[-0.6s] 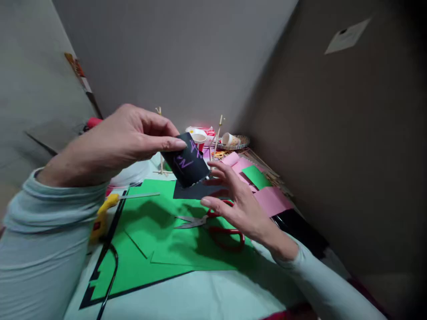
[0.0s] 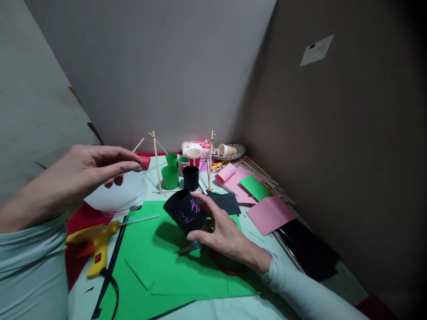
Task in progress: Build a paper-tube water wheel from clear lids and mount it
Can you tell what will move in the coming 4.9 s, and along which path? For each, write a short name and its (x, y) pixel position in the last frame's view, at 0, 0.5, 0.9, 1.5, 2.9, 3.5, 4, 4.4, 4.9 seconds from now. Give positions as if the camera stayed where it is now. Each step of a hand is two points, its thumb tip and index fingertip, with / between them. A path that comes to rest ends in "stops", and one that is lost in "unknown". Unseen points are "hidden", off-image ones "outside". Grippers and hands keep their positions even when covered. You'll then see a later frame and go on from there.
black paper tube with purple markings: (185, 212) (189, 207) (179, 199) (171, 190) (168, 186) stops
left hand: (138, 163)/(142, 165) (180, 198)/(174, 206) unknown
right hand: (185, 237)/(190, 196) (187, 232)/(193, 193) (206, 201)/(203, 187) (205, 203)/(201, 198) (202, 215)/(196, 214) (204, 217)/(196, 217) (205, 215)/(196, 217) (205, 218)/(197, 219) (199, 220)/(188, 222)

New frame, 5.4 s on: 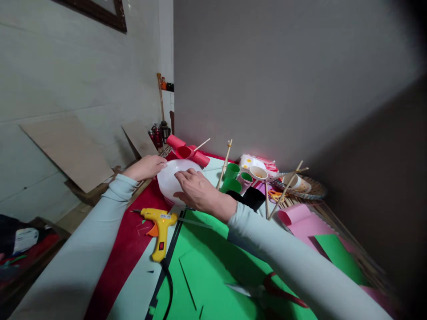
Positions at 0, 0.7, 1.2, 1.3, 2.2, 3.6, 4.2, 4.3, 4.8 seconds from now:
left hand: (173, 168)/(167, 169) (175, 165)/(171, 164) (177, 165)/(173, 165) (177, 164)/(173, 166) (178, 163)/(174, 166) (167, 145)/(166, 146) (173, 141)/(174, 143) (173, 140)/(174, 142) (176, 138)/(176, 138)
right hand: (174, 194)/(177, 182) (178, 188)/(180, 178) (179, 191)/(183, 185) (179, 190)/(183, 186) (181, 189)/(182, 190) (178, 192)/(181, 196) (181, 193)/(180, 196) (181, 193)/(180, 197) (176, 195)/(178, 200)

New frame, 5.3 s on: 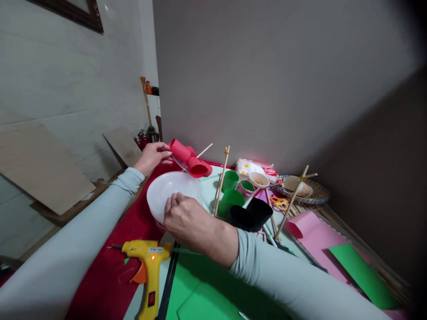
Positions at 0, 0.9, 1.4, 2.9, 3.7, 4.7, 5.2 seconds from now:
left hand: (173, 148)/(173, 149) (175, 154)/(175, 155) (167, 172)/(164, 174) (168, 175)/(170, 174) (168, 178)/(172, 176) (165, 177)/(174, 173) (160, 166)/(169, 175)
right hand: (167, 218)/(172, 221) (165, 215)/(169, 221) (173, 210)/(172, 212) (185, 187)/(184, 173) (183, 189)/(185, 173) (175, 197)/(175, 180) (170, 200)/(175, 186)

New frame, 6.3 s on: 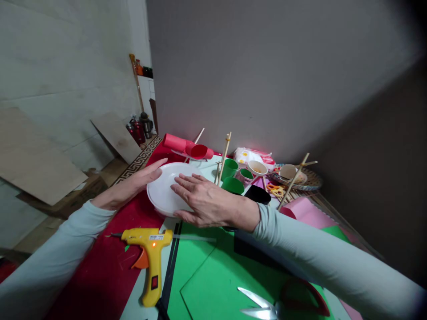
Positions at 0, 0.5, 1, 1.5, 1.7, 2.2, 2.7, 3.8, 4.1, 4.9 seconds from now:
clear round plastic lid: (175, 188) (178, 184) (178, 185) (179, 185) (180, 182) (174, 162) (189, 122) (200, 183) (246, 236) hidden
left hand: (163, 168)/(168, 159) (164, 197)/(169, 164) (168, 196)/(169, 163) (168, 195)/(170, 163) (167, 197)/(166, 160) (163, 159)/(168, 160) (164, 146)/(154, 125) unknown
right hand: (173, 214)/(174, 189) (166, 204)/(179, 191) (170, 197)/(180, 195) (169, 196)/(179, 195) (171, 189)/(179, 191) (179, 178)/(177, 169) (216, 131)/(207, 132) (263, 170)/(247, 184) (290, 208)/(260, 206) unknown

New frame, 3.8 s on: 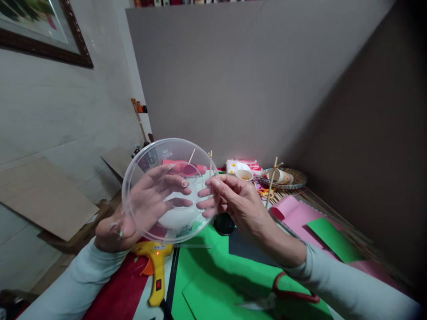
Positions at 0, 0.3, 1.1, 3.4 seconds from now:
clear round plastic lid: (171, 190) (191, 213) (340, 295) hidden
left hand: (125, 232)/(172, 167) (166, 288)/(202, 181) outside/(321, 249) unknown
right hand: (210, 177)/(208, 188) (228, 198)/(219, 202) outside/(314, 266) (325, 216)/(327, 206)

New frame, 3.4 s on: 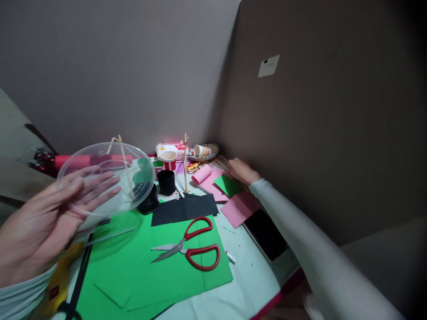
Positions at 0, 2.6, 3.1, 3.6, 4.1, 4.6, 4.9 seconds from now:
clear round plastic lid: hidden hidden hidden (114, 181) (96, 178) (104, 179) (141, 194)
wooden stick: hidden hidden hidden (232, 145) (161, 188) (161, 191) (153, 195)

